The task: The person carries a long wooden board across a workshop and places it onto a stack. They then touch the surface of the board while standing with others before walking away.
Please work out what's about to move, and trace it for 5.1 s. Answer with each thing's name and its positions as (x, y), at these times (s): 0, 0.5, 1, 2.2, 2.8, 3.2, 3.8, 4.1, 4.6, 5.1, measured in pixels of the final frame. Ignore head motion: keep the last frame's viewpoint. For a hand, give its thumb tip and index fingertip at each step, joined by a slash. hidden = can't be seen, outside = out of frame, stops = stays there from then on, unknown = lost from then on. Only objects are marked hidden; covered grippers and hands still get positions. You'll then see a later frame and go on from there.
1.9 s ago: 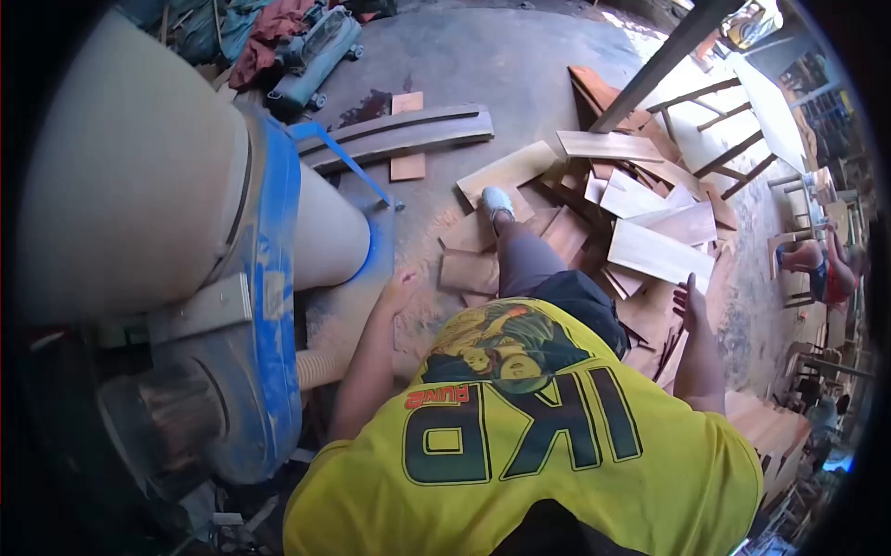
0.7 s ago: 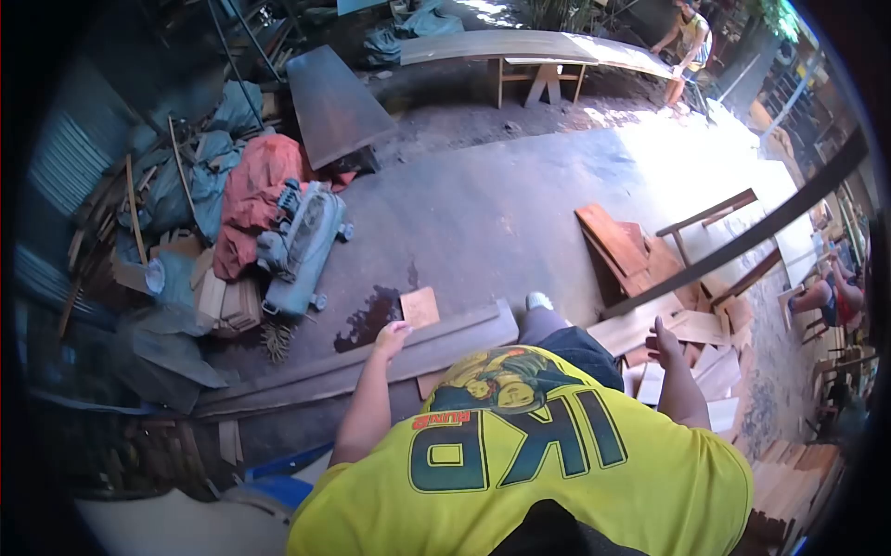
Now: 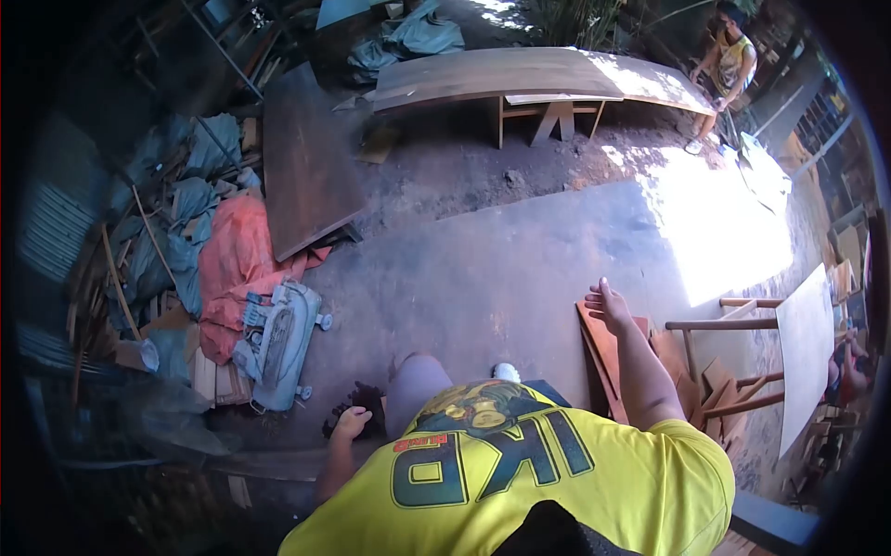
long dark wooden board: (536, 74) (536, 74) (536, 74) (536, 74) (536, 74) (536, 74) (463, 63) (468, 71) (461, 62) (448, 35)
left hand: (370, 414)/(365, 411) (356, 239)/(354, 240) (346, 151)/(345, 154) (367, 79)/(368, 80) (396, 19)/(399, 12) (361, 80)/(365, 81) (390, 68)/(391, 70) (398, 69)/(396, 80) (396, 61)/(393, 72) (397, 44)/(394, 55)
right hand: (603, 280)/(591, 291) (578, 215)/(574, 236) (514, 112)/(511, 130) (433, 102)/(428, 115) (403, 106)/(401, 112) (401, 118)/(399, 128) (395, 112)/(393, 123) (396, 116)/(392, 128) (393, 101)/(389, 116) (385, 74)/(381, 89)

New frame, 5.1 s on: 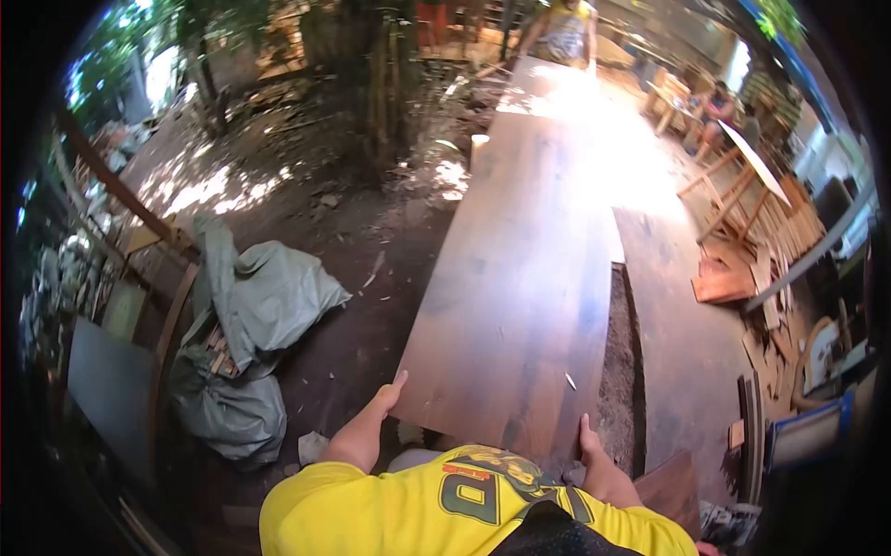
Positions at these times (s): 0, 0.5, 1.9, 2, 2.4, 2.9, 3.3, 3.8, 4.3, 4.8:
long dark wooden board: (526, 257) (499, 251) (507, 301) (514, 307) (531, 325) (535, 371) (505, 365) (506, 374) (516, 382) (503, 389)
left hand: (406, 372)/(401, 389) (360, 362)/(359, 380) (322, 362)/(322, 375) (327, 370)/(323, 376) (329, 385)/(326, 382) (331, 391)/(329, 394) (303, 361)/(303, 365) (294, 363)/(296, 366) (304, 350)/(304, 350) (305, 328)/(307, 331)
right hand: (585, 413)/(576, 431) (530, 427)/(524, 445) (454, 493)/(451, 505) (453, 498)/(452, 509) (443, 512)/(444, 517) (413, 537)/(412, 540) (364, 514)/(368, 522) (358, 516)/(357, 517) (340, 507)/(340, 511) (309, 484)/(309, 485)

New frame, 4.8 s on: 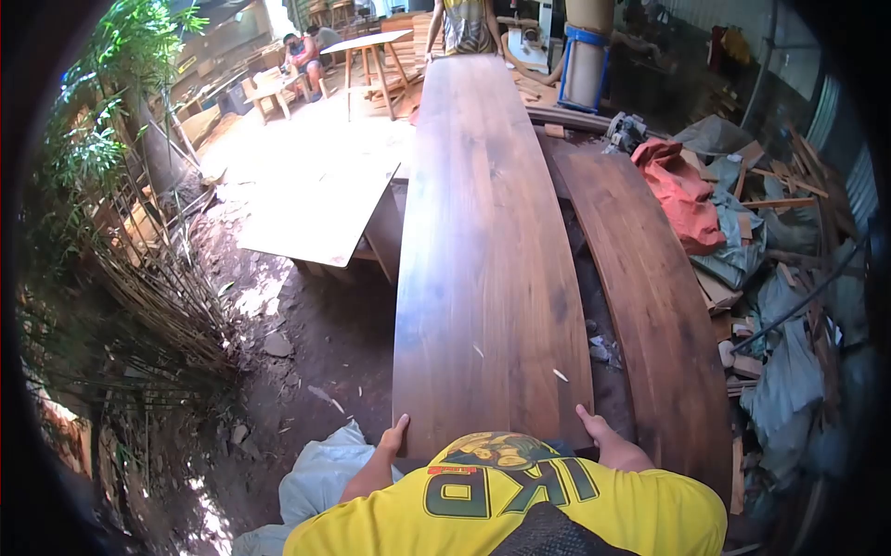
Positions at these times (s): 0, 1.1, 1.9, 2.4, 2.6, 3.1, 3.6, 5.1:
long dark wooden board: (483, 247) (509, 237) (501, 239) (501, 240) (502, 239) (500, 245) (495, 238) (498, 230)
left hand: (406, 415)/(403, 429) (426, 420)/(424, 435) (425, 416)/(422, 433) (426, 417)/(420, 432) (426, 419)/(421, 436) (427, 423)/(422, 435) (426, 419)/(422, 434) (427, 414)/(426, 429)
right hand: (579, 406)/(578, 421) (599, 409)/(599, 424) (596, 406)/(597, 423) (597, 406)/(597, 422) (598, 408)/(600, 425) (595, 414)/(598, 422) (594, 410)/(597, 424) (599, 405)/(598, 420)

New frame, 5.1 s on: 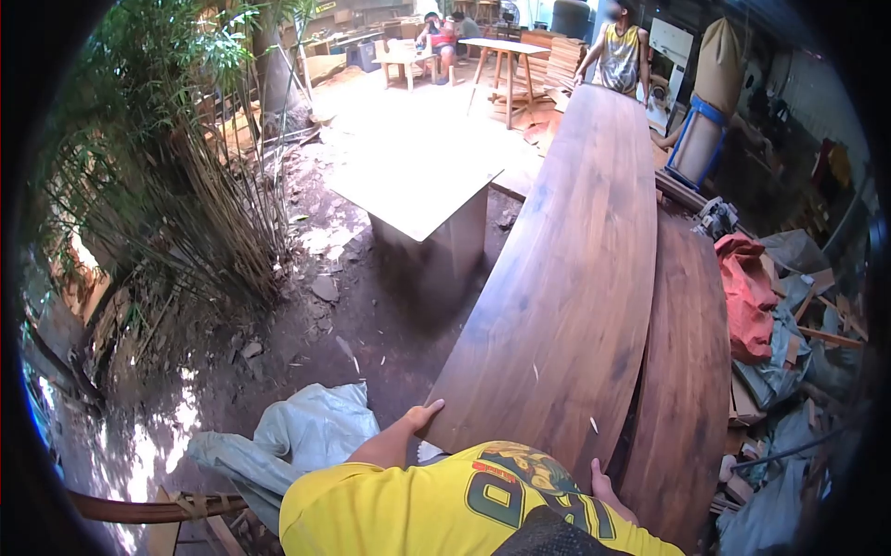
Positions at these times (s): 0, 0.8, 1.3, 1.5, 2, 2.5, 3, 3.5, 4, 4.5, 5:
long dark wooden board: (574, 261) (577, 278) (576, 278) (576, 282) (574, 281) (577, 283) (577, 284) (578, 281) (577, 274) stops

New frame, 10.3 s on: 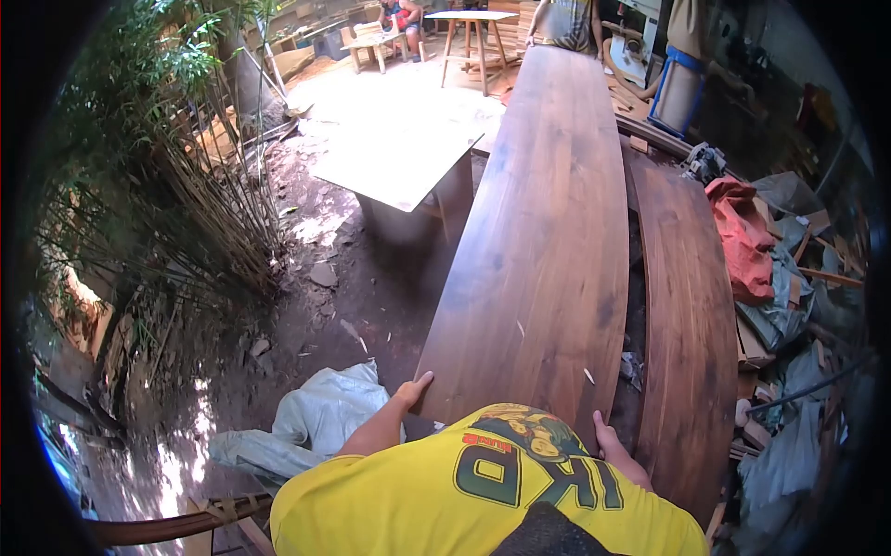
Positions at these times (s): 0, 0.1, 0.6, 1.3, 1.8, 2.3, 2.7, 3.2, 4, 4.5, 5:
long dark wooden board: (544, 228) (544, 229) (558, 231) (570, 237) (559, 226) (550, 222) (555, 224) (569, 233) (547, 250) (541, 264) (566, 267)
right hand: (597, 414)/(593, 428) (597, 415)/(594, 428) (600, 422)/(595, 437) (607, 425)/(602, 441) (607, 416)/(604, 432) (599, 414)/(597, 431) (598, 417)/(596, 435) (604, 423)/(600, 437) (591, 423)/(590, 431) (575, 428)/(572, 440) (583, 434)/(579, 448)

